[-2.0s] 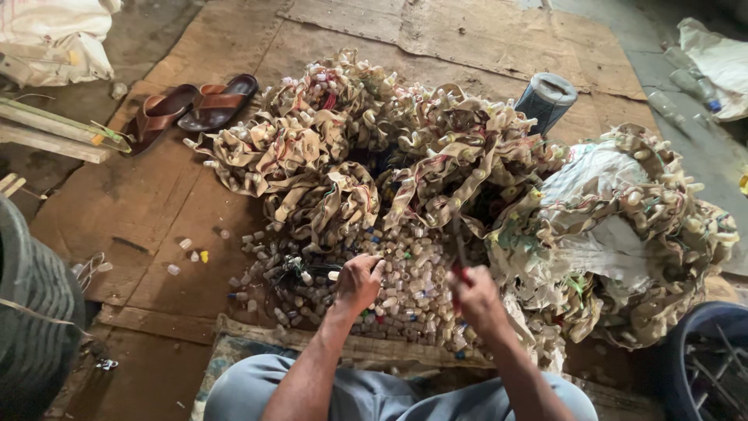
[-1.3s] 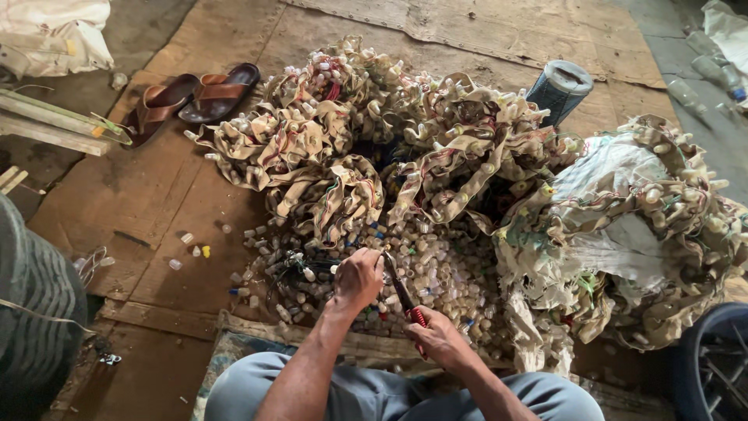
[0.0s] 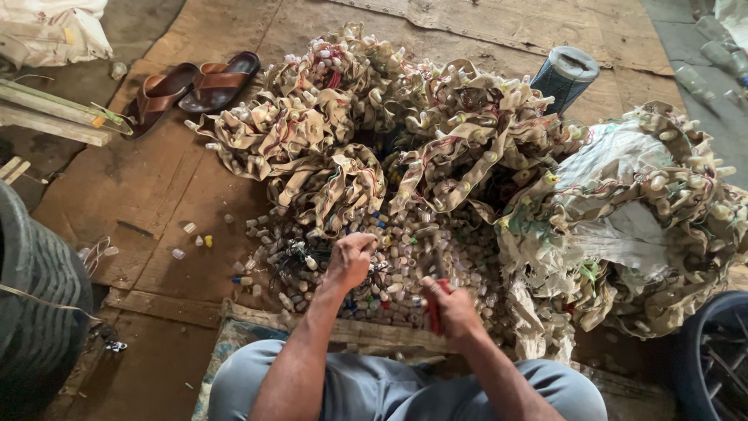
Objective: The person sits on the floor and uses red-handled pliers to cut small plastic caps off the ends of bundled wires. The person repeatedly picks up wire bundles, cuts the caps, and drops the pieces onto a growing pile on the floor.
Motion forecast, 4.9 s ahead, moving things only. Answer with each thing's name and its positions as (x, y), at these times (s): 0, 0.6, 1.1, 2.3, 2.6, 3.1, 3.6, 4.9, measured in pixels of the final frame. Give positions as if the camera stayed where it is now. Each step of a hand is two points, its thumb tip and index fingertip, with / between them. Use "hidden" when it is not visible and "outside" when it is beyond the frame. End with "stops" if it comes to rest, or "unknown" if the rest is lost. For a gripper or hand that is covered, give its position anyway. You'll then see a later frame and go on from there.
red-handled pliers: (437, 282) (434, 272) (417, 275) (395, 285) (394, 282) (396, 283) (396, 285) (411, 282)
short wire bundle with plastic caps: (374, 250) (385, 263) (371, 246) (360, 247) (358, 244) (360, 246) (360, 249) (368, 270)
left hand: (370, 243)/(377, 243) (394, 284)/(391, 284) (362, 256)/(374, 246) (356, 251)/(355, 248) (353, 252)/(351, 249) (348, 258)/(353, 254) (347, 263)/(355, 257) (352, 291)/(350, 288)
right hand: (424, 283)/(421, 297) (430, 284)/(427, 289) (414, 287)/(413, 292) (408, 311)/(397, 285) (408, 312)/(396, 281) (407, 307)/(398, 282) (411, 311)/(399, 280) (407, 288)/(408, 300)

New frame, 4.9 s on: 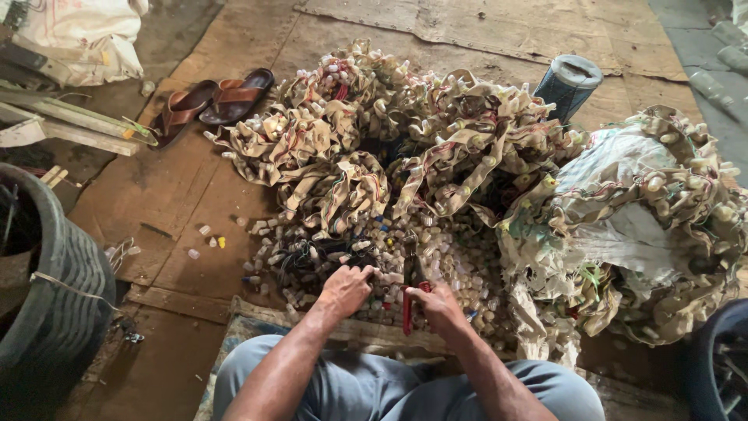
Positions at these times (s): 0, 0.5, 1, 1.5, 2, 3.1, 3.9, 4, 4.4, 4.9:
red-handled pliers: (414, 282) (412, 283) (407, 285) (405, 281) (406, 280) (416, 282) (412, 279) (410, 285) (413, 290) (400, 303)
short wire bundle with plastic caps: (375, 272) (370, 246) (378, 245) (379, 250) (378, 252) hidden hidden hidden hidden hidden
wire bundle with white caps: hidden hidden hidden hidden hidden hidden hidden (334, 263) (361, 253) (386, 266)
left hand: (359, 292)/(357, 289) (366, 251)/(370, 247) (379, 250)/(379, 233) (380, 251)/(378, 241) (382, 255)/(384, 247) (348, 236)/(343, 227) (347, 279)/(345, 275) (349, 278)/(346, 273) (363, 253)/(360, 243) (379, 275)/(389, 255)
right hand: (410, 288)/(411, 299) (410, 293)/(409, 295) (410, 303)/(407, 296) (420, 310)/(413, 291) (422, 308)/(415, 282) (409, 286)/(414, 309) (411, 288)/(410, 290) (405, 290)/(408, 297) (403, 305)/(405, 295) (391, 271)/(388, 271)

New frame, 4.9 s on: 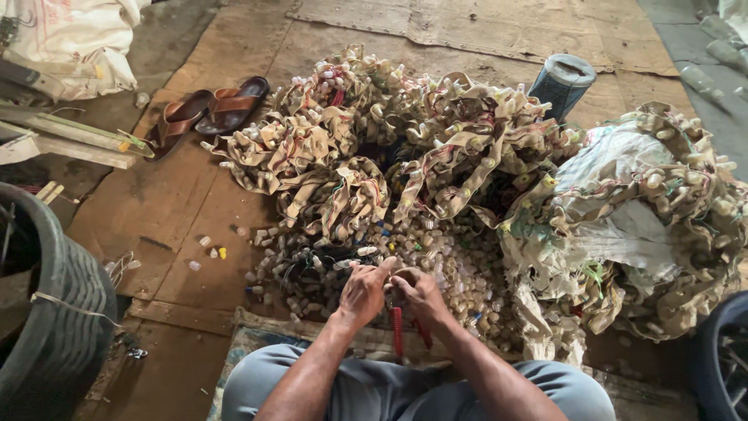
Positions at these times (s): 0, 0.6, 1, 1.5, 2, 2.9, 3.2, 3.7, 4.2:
red-handled pliers: (404, 311) (404, 311) (404, 311) (404, 311) (404, 311) (404, 311) (402, 308) (410, 290) (404, 303)
left hand: (383, 281)/(392, 261) (378, 277)/(384, 270) (375, 279)/(384, 269) (376, 277)/(382, 268) (374, 274)/(382, 251) (381, 274)/(382, 267) (383, 269)/(380, 264) (378, 263)/(377, 259) (379, 264)/(376, 258)
right hand: (395, 277)/(391, 277) (402, 265)/(396, 270) (397, 278)/(394, 264) (439, 256)/(447, 246) (393, 278)/(390, 269) (407, 285)/(409, 272) (409, 320)/(416, 317) (412, 334)/(414, 312) (417, 333)/(413, 322)

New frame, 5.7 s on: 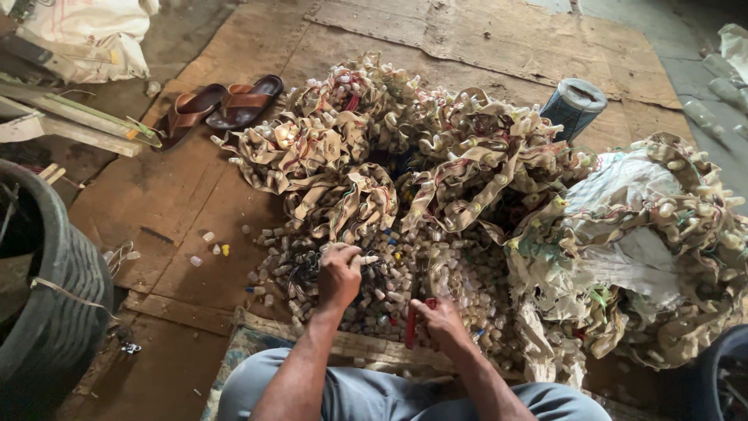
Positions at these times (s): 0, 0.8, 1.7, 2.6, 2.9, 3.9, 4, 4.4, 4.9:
red-handled pliers: (420, 299) (419, 328) (419, 328) (419, 328) (419, 328) (417, 320) (416, 318) (417, 306) (403, 298)
wire bundle with white caps: (363, 260) (404, 291) (403, 291) (401, 293) (402, 290) (390, 273) (388, 273) (379, 274) (377, 273)
left hand: (360, 256)/(360, 252) (400, 292)/(419, 272) (389, 292)/(394, 287) (394, 292)/(398, 282) (395, 291)/(400, 277) (392, 274)/(388, 268) (388, 270)/(385, 266) (377, 259)/(377, 259) (372, 256)/(371, 254)
right hand: (416, 303)/(415, 311) (405, 292)/(405, 283) (415, 289)/(412, 276) (406, 285)/(402, 279) (407, 287)/(405, 284) (428, 312)/(436, 311) (427, 312)/(436, 314) (415, 315)/(421, 331) (405, 319)/(397, 318)

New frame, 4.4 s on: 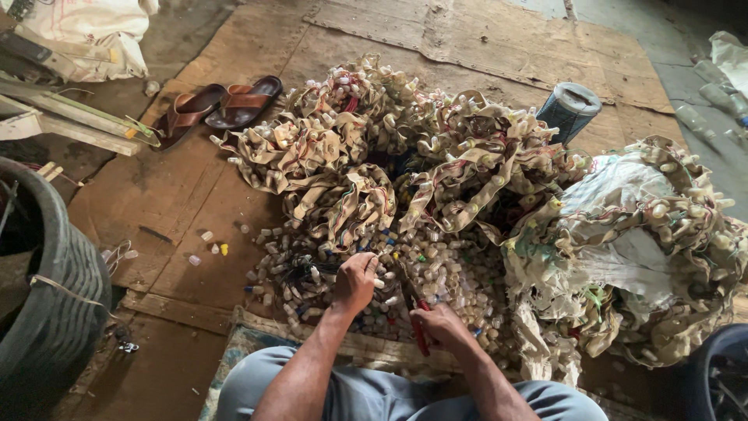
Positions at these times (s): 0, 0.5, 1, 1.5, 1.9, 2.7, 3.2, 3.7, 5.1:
red-handled pliers: (415, 305) (401, 297) (401, 298) (399, 293) (397, 291) (420, 297) (419, 318) (420, 319) (420, 310)
wire bundle with white caps: (378, 274) (375, 273) (376, 275) (376, 275) (374, 275) (381, 279) (399, 291) stops
left hand: (375, 259)/(375, 258) (370, 256)/(370, 254) (371, 259)/(371, 255) (371, 263)/(373, 255) (370, 261)/(372, 254) (380, 284)/(379, 281) (391, 282)/(398, 277) (385, 284)/(392, 280) (386, 283)/(393, 267)
right hand: (413, 315)/(419, 331) (403, 318)/(395, 318) (401, 322)/(395, 319) (406, 320)/(398, 318) (399, 312)/(403, 306) (418, 306)/(419, 315) (408, 281)/(402, 287) (407, 281)/(404, 282) (415, 277)/(409, 281)

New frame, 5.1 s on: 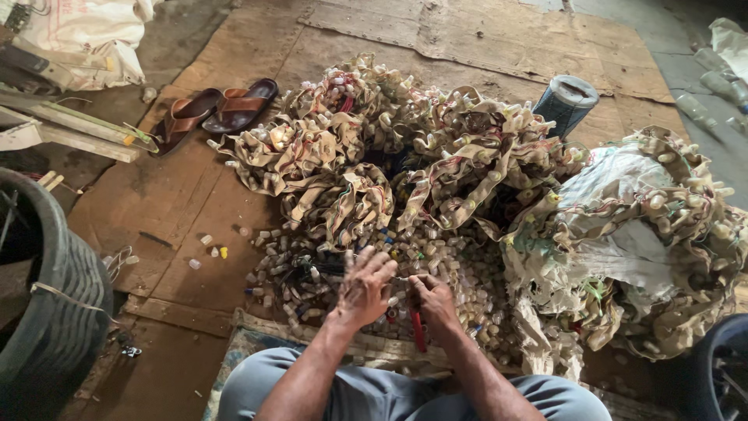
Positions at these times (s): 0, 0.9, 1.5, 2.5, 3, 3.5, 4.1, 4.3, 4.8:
red-handled pliers: (417, 311) (407, 295) (395, 303) (425, 294) (419, 309) (425, 344) (429, 351) (428, 354) (427, 344)
wire bundle with white caps: (395, 289) (368, 266) (370, 266) (372, 262) (383, 278) (397, 302) (396, 309) (397, 311) (396, 303)
left hand: (384, 285)/(390, 268) (371, 262)/(369, 261) (370, 265)/(370, 263) (376, 258)/(372, 266) (381, 279)/(382, 272) (386, 308)/(391, 299) (384, 308)/(387, 306) (383, 308)/(389, 306) (378, 304)/(384, 302)
right hand: (412, 278)/(406, 282) (406, 310)/(402, 320) (390, 317)/(396, 322) (414, 300)/(418, 304) (416, 310)/(422, 311) (400, 295)/(396, 308) (405, 310)/(401, 295) (403, 304)/(398, 298) (406, 286)/(406, 282)

